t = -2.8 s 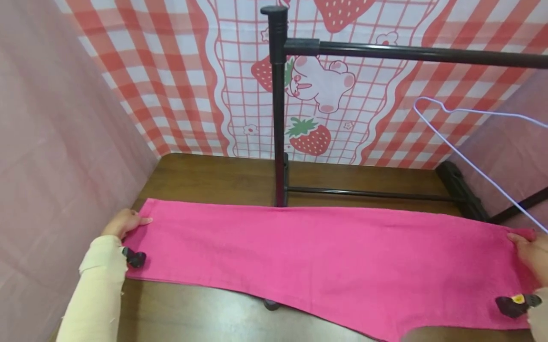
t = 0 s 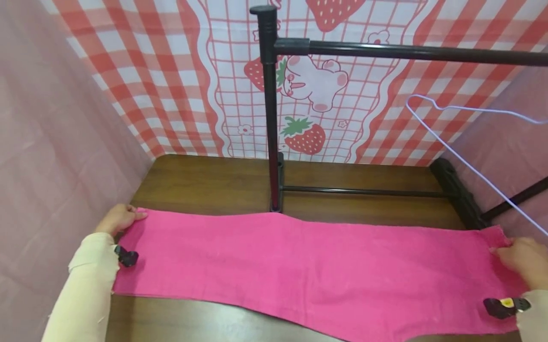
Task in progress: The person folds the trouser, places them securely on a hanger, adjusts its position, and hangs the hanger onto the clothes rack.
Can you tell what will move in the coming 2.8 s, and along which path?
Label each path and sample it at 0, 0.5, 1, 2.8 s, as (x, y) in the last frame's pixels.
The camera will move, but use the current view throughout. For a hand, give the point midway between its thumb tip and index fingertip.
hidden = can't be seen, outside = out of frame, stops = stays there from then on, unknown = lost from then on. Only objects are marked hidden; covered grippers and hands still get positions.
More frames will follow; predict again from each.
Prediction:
left hand: (147, 215) (148, 215) (144, 221) (138, 240)

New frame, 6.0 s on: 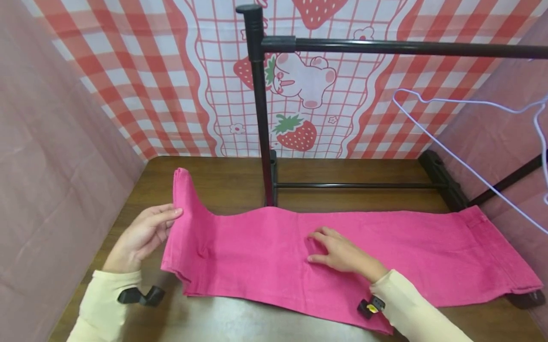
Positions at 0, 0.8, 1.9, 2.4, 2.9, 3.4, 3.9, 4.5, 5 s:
pink trousers: (321, 276) (322, 279) (325, 280) (325, 279) (329, 276) (330, 274) (325, 266) (324, 262) (324, 261)
left hand: (191, 209) (242, 215) (293, 220) (295, 228) (295, 232) (299, 235) stops
right hand: (312, 246) (312, 249) (314, 249) (315, 244) (311, 229) (302, 215) (294, 213) (292, 213) (299, 214)

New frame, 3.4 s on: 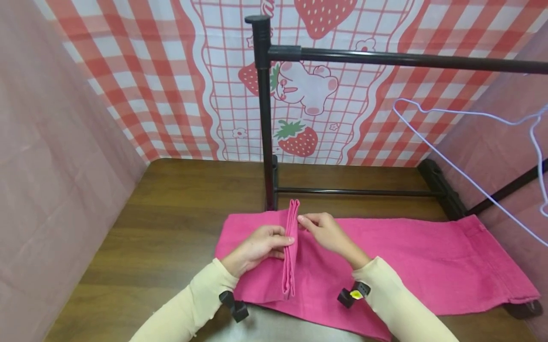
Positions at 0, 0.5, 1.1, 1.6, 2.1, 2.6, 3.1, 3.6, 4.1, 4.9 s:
pink trousers: (329, 279) (324, 271) (323, 268) (323, 266) (324, 269) (325, 269) (327, 265) (330, 265) stops
left hand: (298, 240) (299, 241) (299, 243) (301, 243) (301, 245) (299, 240) (290, 259) (282, 276) (265, 274) (229, 257)
right hand: (302, 220) (294, 218) (292, 218) (299, 219) (298, 227) (301, 218) (303, 213) (300, 206) (304, 205) (312, 209)

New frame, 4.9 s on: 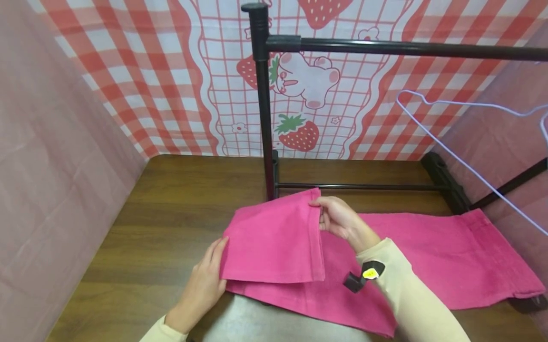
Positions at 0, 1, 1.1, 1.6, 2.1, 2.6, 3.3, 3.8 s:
pink trousers: (336, 262) (343, 268) (346, 269) (342, 264) (342, 262) (339, 262) (336, 271) (332, 268)
left hand: (231, 254) (224, 252) (224, 252) (232, 256) (235, 246) (217, 243) (205, 250) (209, 250)
right hand: (313, 204) (315, 224) (319, 223) (339, 221) (346, 218) (338, 223) (315, 233) (328, 226)

